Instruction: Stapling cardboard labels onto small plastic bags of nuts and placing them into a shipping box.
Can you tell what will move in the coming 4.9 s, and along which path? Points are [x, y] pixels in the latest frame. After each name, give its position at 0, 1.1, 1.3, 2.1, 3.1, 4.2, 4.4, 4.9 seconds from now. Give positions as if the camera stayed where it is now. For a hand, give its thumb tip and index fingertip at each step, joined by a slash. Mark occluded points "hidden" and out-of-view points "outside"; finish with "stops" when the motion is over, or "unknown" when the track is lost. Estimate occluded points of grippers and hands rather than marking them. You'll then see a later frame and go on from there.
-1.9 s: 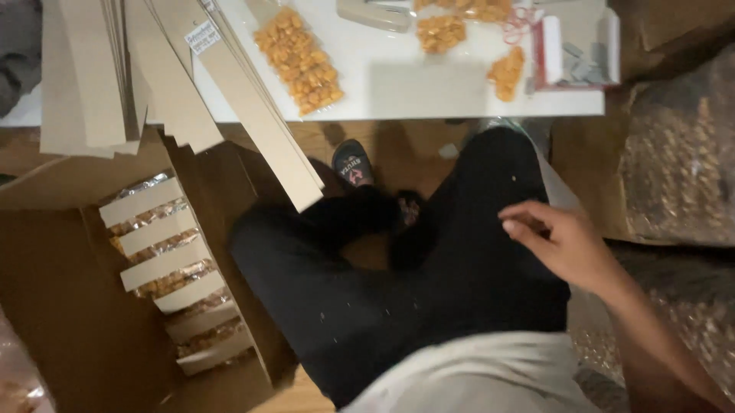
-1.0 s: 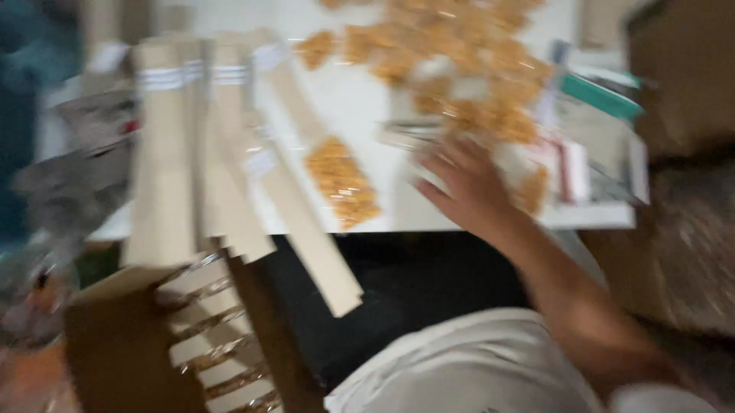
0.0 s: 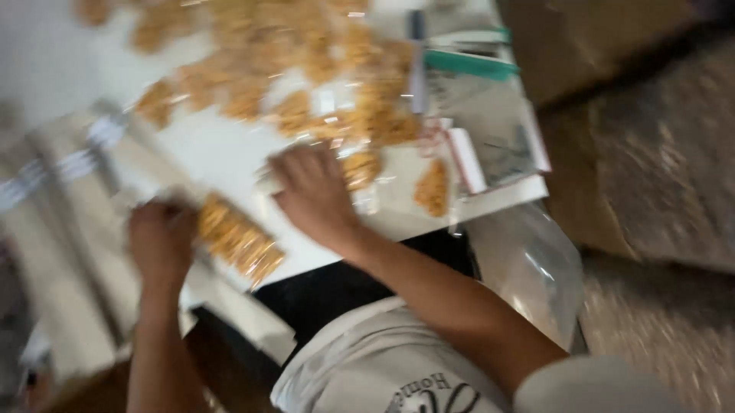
beige metal stapler: [271, 180] [220, 69] [185, 147] [140, 130] [94, 109] [105, 92] [102, 91] [207, 52]
labeled cardboard strip with nut bags: [193, 204] [153, 174] [154, 175] [172, 187] [127, 195] [148, 182] [185, 181] [187, 190]
left hand: [185, 215]/[183, 220] [153, 202]/[176, 188] [152, 202]/[175, 187] [173, 217]/[188, 206] [122, 206]/[148, 242] [126, 185]/[159, 214] [168, 189]/[196, 175] [139, 192]/[153, 181]
right hand: [279, 197]/[270, 163] [212, 80]/[208, 59] [164, 179]/[164, 173] [116, 144]/[138, 154] [44, 126]/[95, 145] [64, 118]/[118, 133] [54, 79]/[113, 131] [160, 82]/[180, 86]

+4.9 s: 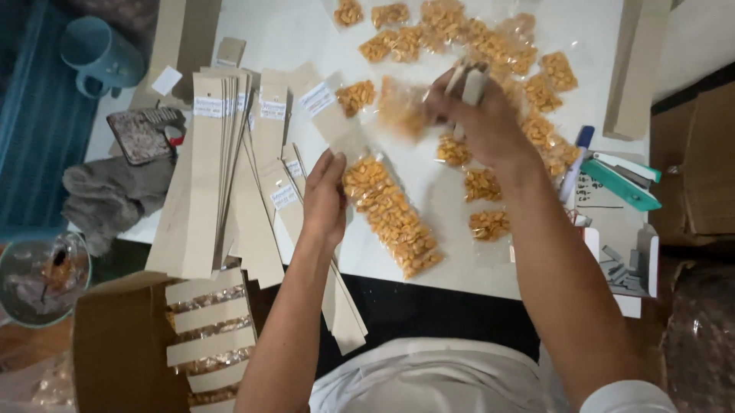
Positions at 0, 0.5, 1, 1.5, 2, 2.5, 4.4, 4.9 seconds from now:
beige metal stapler: [469, 89] [388, 86] [408, 103] [384, 109] [384, 84] [482, 281] hidden [415, 207]
labeled cardboard strip with nut bags: [364, 172] [376, 171] [365, 182] [380, 184] [395, 194] [371, 188] [204, 391] [230, 381]
left hand: [341, 157]/[331, 151] [351, 151]/[359, 180] [335, 162]/[341, 177] [344, 150]/[365, 159] [368, 167]/[385, 160] [334, 144]/[346, 157] outside/[190, 387] [281, 390]/[279, 371]
right hand: [425, 94]/[426, 101] [361, 92]/[361, 112] [409, 119]/[402, 99] [362, 124]/[378, 113] [361, 66]/[371, 117] [465, 277]/[456, 258] unknown

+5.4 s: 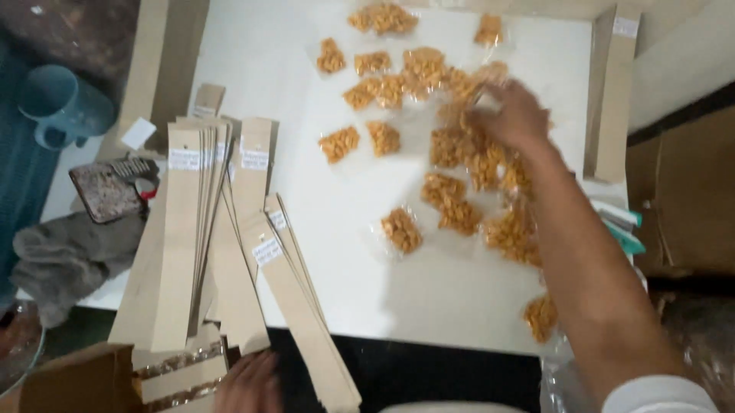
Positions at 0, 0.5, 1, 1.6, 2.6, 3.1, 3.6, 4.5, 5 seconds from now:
beige metal stapler: [487, 106] [415, 20] [307, 78] [353, 217] [477, 282] [440, 293] [389, 306] [391, 269] [352, 272]
labeled cardboard strip: [299, 312] [299, 312] [299, 312] [299, 312] [283, 317] [208, 269] [293, 209] [293, 201] [301, 191]
small bag of nuts: hidden hidden hidden hidden [436, 253] [439, 257] [356, 360] [351, 327] [347, 306]
left hand: [284, 356]/[284, 339] [351, 232]/[333, 200] [349, 232]/[333, 200] [341, 232]/[331, 205] [311, 387]/[283, 365] [277, 398]/[277, 406] [339, 340]/[349, 305] [318, 310]/[333, 286] [327, 304]/[315, 301]
right hand: [470, 109]/[481, 80] [392, 33]/[414, 29] [299, 95]/[294, 69] [352, 223]/[348, 194] [465, 270]/[467, 266] [434, 294]/[429, 281] [359, 316]/[361, 300] [350, 287]/[356, 247] [354, 228]/[351, 241]

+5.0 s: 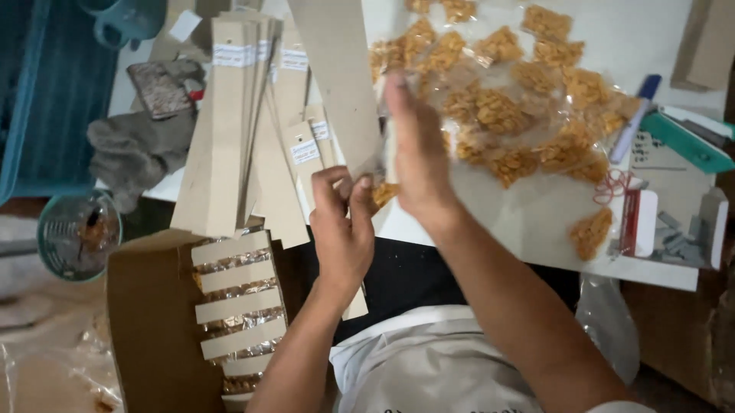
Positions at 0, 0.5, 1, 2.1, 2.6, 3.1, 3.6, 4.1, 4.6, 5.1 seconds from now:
beige metal stapler: [392, 143] [449, 158] [405, 296] [396, 243] [402, 139] [425, 155] [410, 113] [483, 138] [426, 130] [420, 95]
labeled cardboard strip: [342, 75] [301, 88] [333, 98] [351, 86] [353, 95] [335, 105] [356, 92] [352, 98] [376, 96] [373, 108]
small bag of nuts: [384, 194] [367, 199] [387, 196] hidden hidden [390, 217] [400, 215] [413, 220] [420, 228] [420, 225]
small bag of nuts: hidden [433, 156] [387, 264] [379, 202] [391, 215] [384, 199] hidden hidden hidden hidden
small bag of nuts: [386, 154] [386, 154] [386, 154] [386, 154] [386, 154] [396, 198] [378, 196] [387, 194] hidden hidden
left hand: [364, 184]/[353, 185] [343, 181]/[355, 181] [361, 181]/[368, 170] [362, 184]/[375, 201] [379, 208]/[389, 201] [353, 177]/[356, 171] [377, 177]/[381, 206] [369, 174]/[371, 165] [385, 168]/[402, 170] [378, 174]/[394, 177]
right hand: [397, 84]/[392, 116] [439, 155]/[438, 141] [420, 294]/[394, 272] [375, 204]/[370, 198] [397, 127]/[380, 150] [398, 178]/[402, 171] [399, 97]/[392, 127] [482, 151]/[493, 126] [397, 143]/[411, 135] [414, 113]/[408, 109]

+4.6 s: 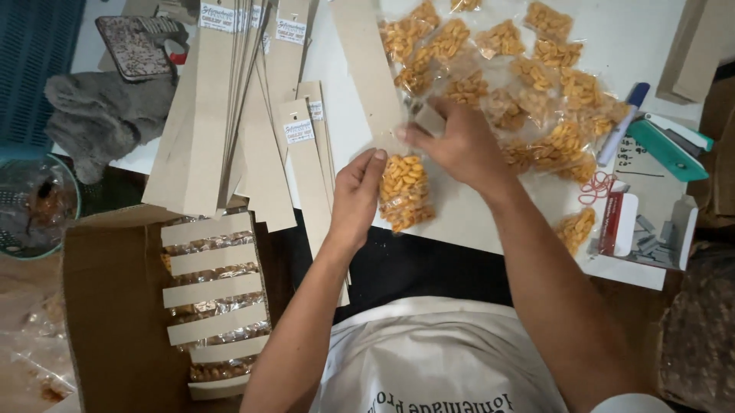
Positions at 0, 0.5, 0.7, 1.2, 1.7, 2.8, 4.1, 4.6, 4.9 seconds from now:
beige metal stapler: [427, 117] [423, 81] [437, 83] [419, 102] [439, 74] [463, 57] [492, 48] [452, 114] [424, 190]
labeled cardboard strip: [372, 80] [371, 91] [346, 117] [373, 90] [408, 96] [407, 95] [439, 105] [400, 127] [412, 115]
small bag of nuts: [411, 218] [413, 214] [406, 217] [416, 218] [435, 216] [437, 226] [457, 235] [459, 242] [454, 243]
left hand: [382, 154]/[398, 158] [375, 159]/[390, 164] [353, 149]/[346, 143] [382, 142]/[389, 165] [404, 156]/[416, 149] [402, 134]/[408, 163] [430, 130]/[414, 168] [392, 135]/[397, 128] [388, 118]/[411, 121]
right hand: [397, 129]/[411, 122] [416, 98]/[409, 94] [455, 95]/[447, 70] [388, 118]/[412, 112] [427, 50]/[411, 88] [438, 44]/[426, 73] [475, 37]/[444, 70] [467, 107]/[473, 102] [418, 150]/[426, 156]

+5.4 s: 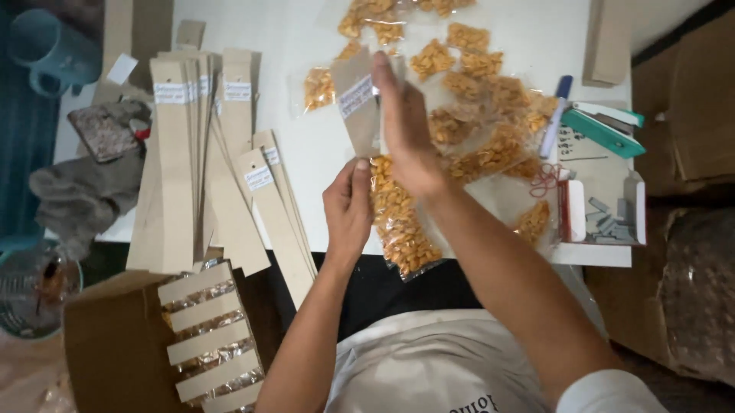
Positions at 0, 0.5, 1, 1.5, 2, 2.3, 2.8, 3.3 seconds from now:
beige metal stapler: [394, 78] [478, 111] [405, 102] [461, 88] [428, 92] [407, 88] [396, 88] [453, 274]
labeled cardboard strip: [379, 161] [378, 163] [384, 160] [404, 166] [397, 169] [392, 173] [400, 173] [352, 166]
small bag of nuts: [419, 262] [439, 270] [436, 268] [447, 268] [442, 272] [437, 274] [441, 272] [409, 255]
left hand: [364, 167]/[380, 188] [358, 152]/[354, 146] [364, 145]/[375, 163] [378, 154]/[393, 159] [346, 137]/[365, 128] [361, 140]/[381, 148] [373, 154]/[389, 141] [310, 126]/[327, 145]
right hand: [362, 73]/[355, 103] [463, 112]/[476, 97] [382, 115]/[393, 112] [450, 87]/[452, 79] [402, 108]/[411, 113] [377, 102]/[391, 106] [392, 52]/[378, 94] [447, 267]/[423, 240]

